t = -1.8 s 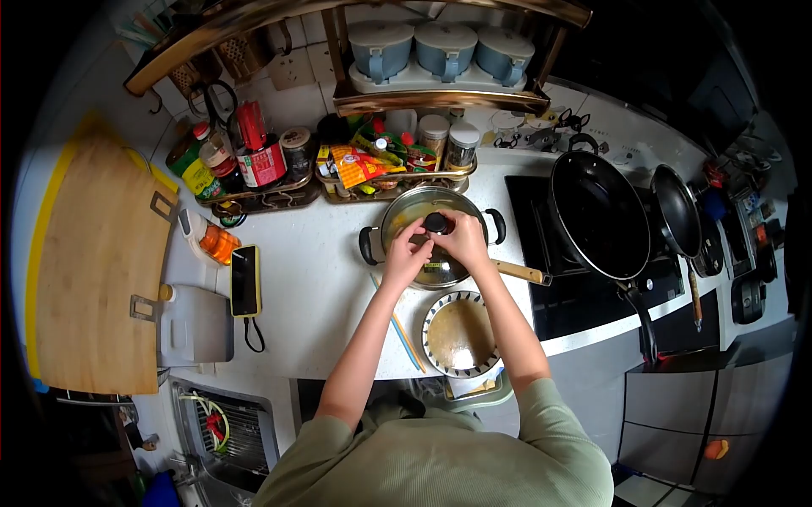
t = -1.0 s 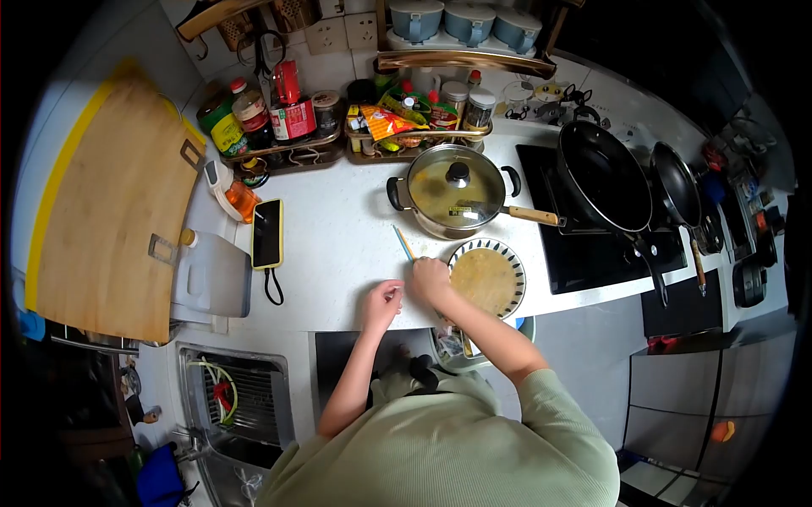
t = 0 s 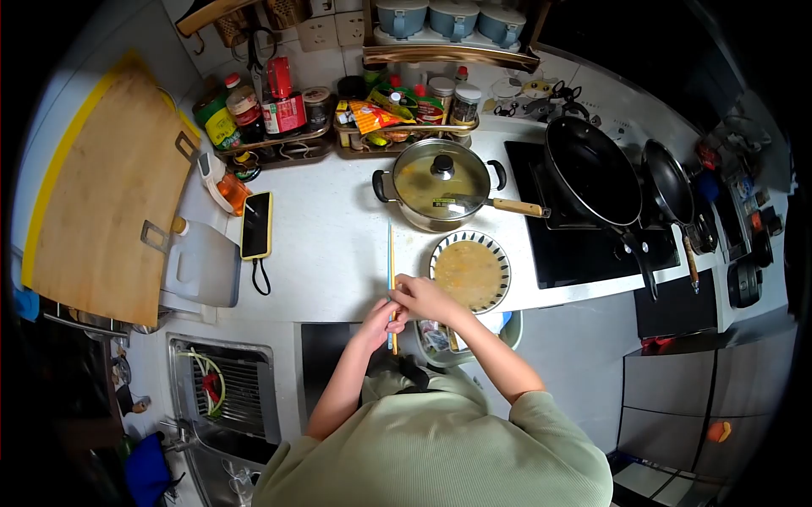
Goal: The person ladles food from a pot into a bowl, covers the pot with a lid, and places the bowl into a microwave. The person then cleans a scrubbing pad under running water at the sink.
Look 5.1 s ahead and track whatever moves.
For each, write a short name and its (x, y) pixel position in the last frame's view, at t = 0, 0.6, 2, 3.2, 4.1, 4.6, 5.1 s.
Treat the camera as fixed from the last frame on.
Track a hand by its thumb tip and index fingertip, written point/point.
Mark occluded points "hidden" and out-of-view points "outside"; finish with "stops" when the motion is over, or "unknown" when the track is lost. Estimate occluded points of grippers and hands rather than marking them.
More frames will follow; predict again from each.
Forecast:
blue and orange chopsticks: (392, 286) (417, 283) (499, 322) (656, 317) (710, 299) (720, 282) (721, 262)
white bowl with blue-patterned rim: (469, 273) (468, 271) (556, 326) (676, 338) (723, 318) (729, 300) (731, 277)
left hand: (401, 300)/(407, 306) (430, 283)/(431, 277) (523, 337)/(514, 313) (665, 336)/(660, 327) (719, 314)/(716, 308) (729, 294)/(725, 291) (730, 271)/(726, 270)
right hand: (394, 294)/(400, 292) (513, 264)/(498, 257) (591, 332)/(584, 308) (692, 344)/(687, 329) (731, 326)/(727, 316) (735, 308)/(731, 301) (736, 287)/(732, 281)

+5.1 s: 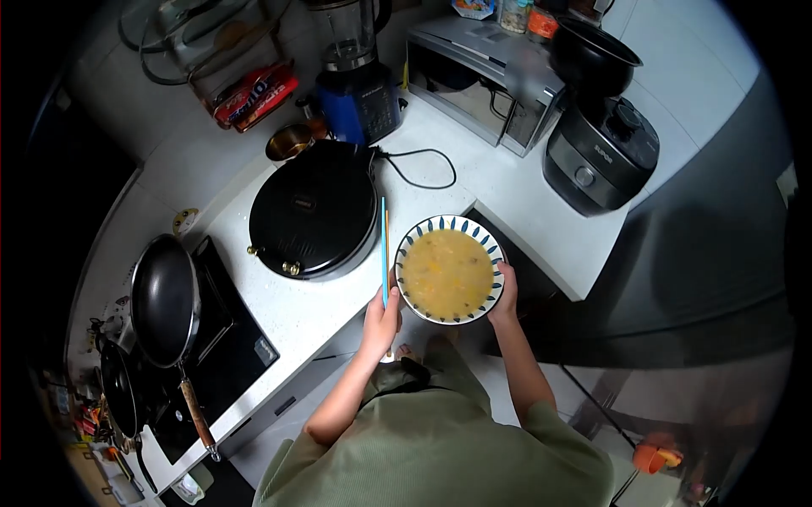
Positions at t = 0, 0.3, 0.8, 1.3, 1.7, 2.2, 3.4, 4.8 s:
blue and orange chopsticks: (384, 264) (401, 224) (392, 208) (390, 190) (388, 198) stops
white bowl with blue-patterned rim: (449, 269) (484, 215) (494, 185) (474, 180) (467, 162) (483, 145) (526, 152) (470, 88)
microwave door: (462, 94) (462, 94) (462, 94) (462, 94) (462, 94) (462, 94) (470, 76) (425, 71)
left hand: (396, 289)/(400, 280) (407, 237)/(407, 237) (400, 227)/(387, 208) (401, 211)/(388, 189) (423, 168)/(428, 174) (444, 150)/(441, 158) (521, 94)/(527, 81) (442, 109)/(437, 96)
right hand: (501, 262)/(487, 249) (524, 216)/(510, 210) (528, 187)/(515, 184) (509, 182)/(497, 180) (504, 175)/(492, 172) (517, 162)/(505, 160) (556, 173)/(540, 171) (493, 109)/(495, 105)

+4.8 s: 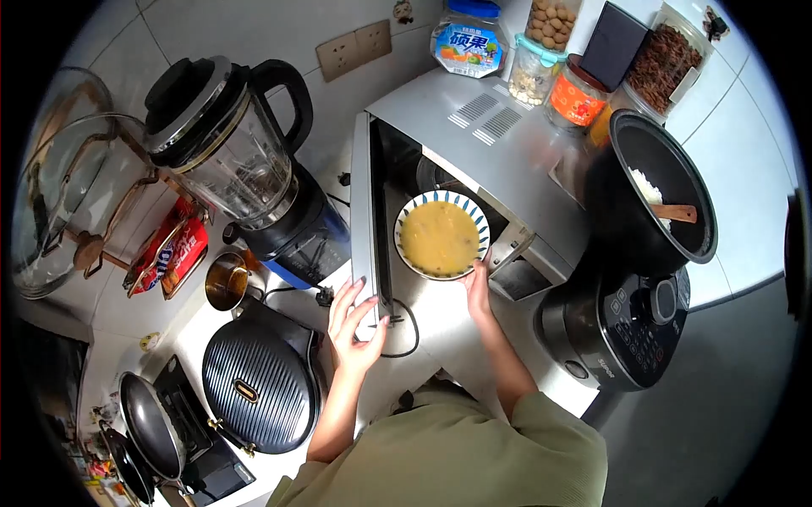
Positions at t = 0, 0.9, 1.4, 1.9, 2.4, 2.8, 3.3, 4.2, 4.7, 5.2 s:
white bowl with blue-patterned rim: (441, 234) (456, 200) (449, 186) (448, 184) (448, 184) (455, 188) (455, 188) (456, 187) (460, 183) (474, 199)
microwave door: (368, 222) (367, 224) (367, 224) (367, 224) (367, 224) (367, 224) (366, 224) (392, 217) (394, 218) (423, 207)
left hand: (383, 317)/(375, 301) (428, 218)/(420, 208) (433, 191)/(422, 179) (434, 186)/(425, 175) (435, 190)/(421, 183) (458, 325)/(460, 299) (377, 325)/(353, 299) (421, 313)/(412, 292) (424, 309)/(416, 290) (470, 299)/(475, 271)
right hand: (475, 259)/(482, 238) (481, 226)/(486, 213) (483, 203)/(466, 200) (481, 194)/(465, 198) (477, 200)/(475, 198) (454, 291)/(440, 291) (425, 281)/(405, 280) (448, 197)/(432, 193) (466, 196)/(451, 194) (459, 322)/(455, 310)

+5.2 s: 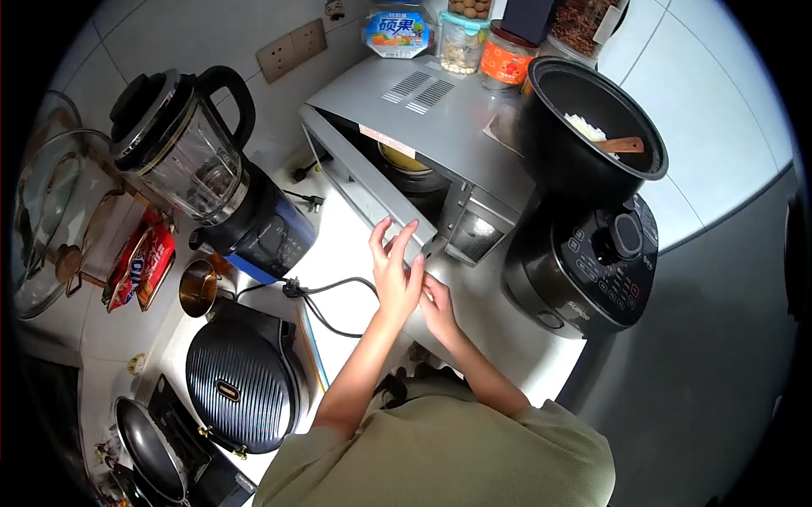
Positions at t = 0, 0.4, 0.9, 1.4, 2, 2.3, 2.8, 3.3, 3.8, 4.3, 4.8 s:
microwave door: (368, 184) (381, 172) (384, 174) (385, 174) (387, 174) (387, 174) (387, 174) (387, 174) (387, 174) (387, 174) hidden
left hand: (418, 256)/(415, 226) (441, 249)/(435, 223) (474, 257)/(451, 222) (483, 260)/(451, 223) (437, 269)/(425, 244) (388, 319)/(391, 302) (339, 396)/(340, 384) (280, 489)/(277, 480) outside unknown
right hand: (416, 285)/(411, 275) (427, 252)/(435, 232) (430, 253)/(436, 234) (428, 250)/(430, 234) (427, 260)/(425, 245) (411, 307)/(406, 293) (365, 368)/(357, 356) (296, 474)/(285, 472) outside outside unknown

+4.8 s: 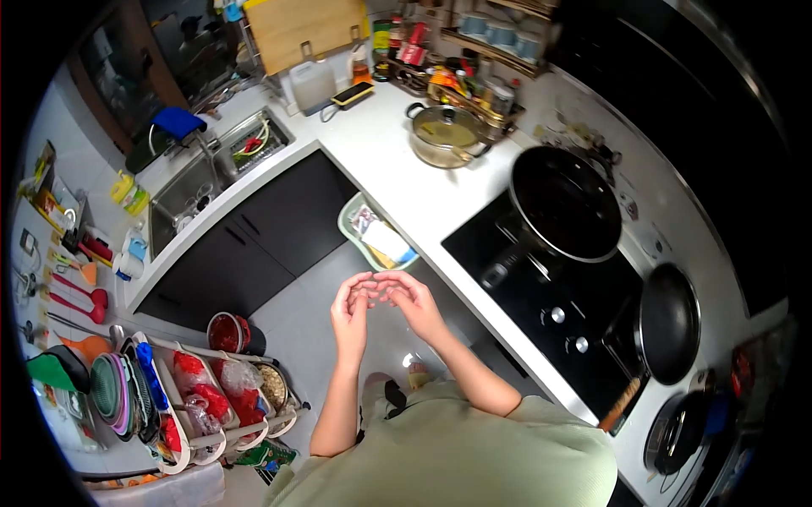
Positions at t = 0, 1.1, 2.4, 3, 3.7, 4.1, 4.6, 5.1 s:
gray scrubbing pad: hidden (157, 197) (165, 209) (172, 182) (170, 171) stops
left hand: (364, 289)/(367, 276) (183, 193)/(185, 190) (176, 222)/(171, 219) (174, 188)/(173, 189) (171, 175)/(171, 175) stops
right hand: (391, 292)/(380, 279) (203, 173)/(198, 175) (172, 203)/(172, 204) (189, 174)/(189, 175) (209, 134)/(212, 130) stops

